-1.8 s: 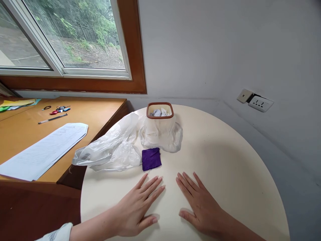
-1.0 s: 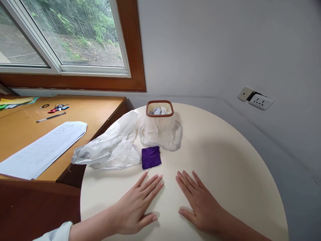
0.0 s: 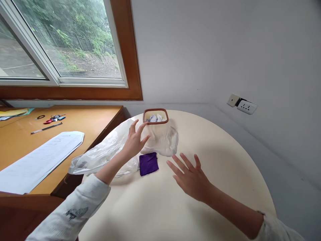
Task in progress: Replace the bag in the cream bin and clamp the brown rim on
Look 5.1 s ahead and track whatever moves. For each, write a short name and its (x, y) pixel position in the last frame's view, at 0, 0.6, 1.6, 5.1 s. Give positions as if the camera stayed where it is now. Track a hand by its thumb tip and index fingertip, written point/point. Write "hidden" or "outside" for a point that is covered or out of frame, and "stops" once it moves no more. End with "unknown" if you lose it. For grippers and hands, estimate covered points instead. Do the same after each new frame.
brown plastic bin rim: (155, 116) (155, 116) (164, 127) (210, 143)
white bag with crumpled paper: (159, 138) (159, 138) (162, 143) (167, 143)
cream plastic bin: (156, 131) (156, 131) (165, 139) (166, 137)
left hand: (149, 136)/(148, 124) (158, 129)/(156, 124) (165, 147)/(149, 118) (158, 135)/(146, 122)
right hand: (175, 175)/(167, 163) (167, 131)/(164, 121) (169, 143)/(165, 142) (205, 148)/(206, 151)

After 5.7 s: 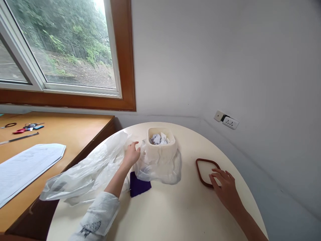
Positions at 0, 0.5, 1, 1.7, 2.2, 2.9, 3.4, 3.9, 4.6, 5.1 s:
white bag with crumpled paper: (161, 159) (160, 158) (161, 146) (163, 131) (164, 130) (164, 120) (165, 119) (164, 118) (164, 116) (161, 118)
left hand: (140, 147)/(139, 142) (148, 152)/(146, 148) (142, 135)/(141, 134) (116, 117)/(125, 113) (119, 112)/(111, 111) (162, 81)/(168, 96) (173, 86)/(175, 91) (172, 85)/(172, 87) (177, 86)/(177, 79) (169, 131)/(147, 108)
right hand: (210, 177)/(209, 177) (177, 155)/(179, 155) (183, 134)/(181, 135) (201, 117)/(200, 114) (211, 131)/(203, 126) (170, 94)/(174, 95) (172, 87)/(172, 84) unknown

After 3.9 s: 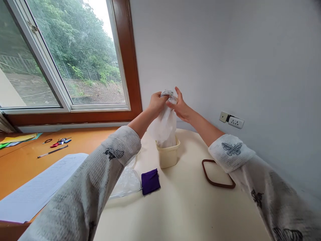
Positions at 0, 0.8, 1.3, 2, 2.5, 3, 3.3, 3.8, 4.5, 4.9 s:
white bag with crumpled paper: (166, 123) (166, 121) (164, 123) (165, 117) (170, 111) (173, 145) (172, 158) (173, 165) (174, 163) (182, 159)
left hand: (169, 96)/(169, 98) (172, 97)/(172, 91) (171, 134)/(151, 116) (164, 122)/(161, 116) (166, 116)/(167, 108) (173, 122)/(175, 116) (167, 136)/(174, 136) (172, 143)/(177, 143) (180, 151)/(178, 147) (186, 159)/(182, 137)

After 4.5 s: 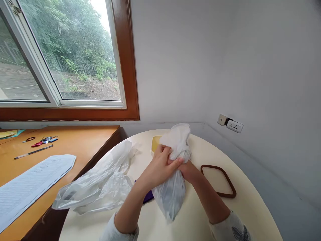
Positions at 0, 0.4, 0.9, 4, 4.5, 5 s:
white bag with crumpled paper: (173, 174) (183, 169) (178, 176) (178, 176) (178, 171) (176, 167)
left hand: (180, 159)/(178, 154) (187, 171)/(183, 143) (192, 175)/(187, 158) (192, 176)/(192, 171) (187, 171)/(186, 172) (179, 167)/(179, 165)
right hand: (168, 160)/(164, 156) (171, 155)/(171, 144) (176, 150)/(175, 148) unknown

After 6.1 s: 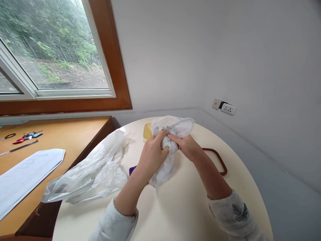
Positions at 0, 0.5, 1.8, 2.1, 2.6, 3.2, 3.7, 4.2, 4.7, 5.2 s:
white bag with crumpled paper: (167, 151) (163, 152) (158, 160) (154, 161) (160, 158) (166, 162) (160, 157) (158, 156) (160, 159) (158, 162)
left hand: (163, 148)/(170, 134) (160, 148)/(161, 128) (158, 134)/(150, 120) (156, 140)/(151, 133) (158, 138)/(157, 132) (168, 148)/(173, 143) (160, 143)/(160, 145) (157, 141)/(162, 143) (164, 142)/(168, 147) (161, 139)/(160, 147)
right hand: (169, 135)/(165, 127) (166, 150)/(161, 136) (168, 146)/(162, 134) (165, 150)/(154, 139) (167, 147)/(157, 139) (171, 145)/(164, 135) (166, 144)/(162, 130) (164, 145)/(162, 132) (169, 139)/(170, 125) (167, 140)/(164, 143)

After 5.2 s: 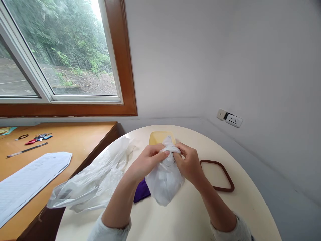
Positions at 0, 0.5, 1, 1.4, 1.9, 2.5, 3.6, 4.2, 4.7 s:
white bag with crumpled paper: (166, 174) (168, 171) (169, 179) (170, 172) (173, 172) (167, 170) (170, 174) (205, 164) (192, 131)
left hand: (170, 152)/(169, 159) (168, 149)/(173, 150) (168, 150)/(165, 156) (169, 148)/(168, 150) (178, 156)/(177, 147) (166, 144)/(168, 144) (166, 144)/(165, 153) (159, 142)/(161, 142) (149, 137)/(150, 136)
right hand: (175, 152)/(171, 155) (173, 148)/(171, 147) (175, 150)/(173, 155) (175, 149)/(175, 154) (178, 145)/(177, 153) (176, 145)/(173, 151) (167, 171)/(172, 159) (198, 144)/(197, 141) (192, 129)/(192, 127)

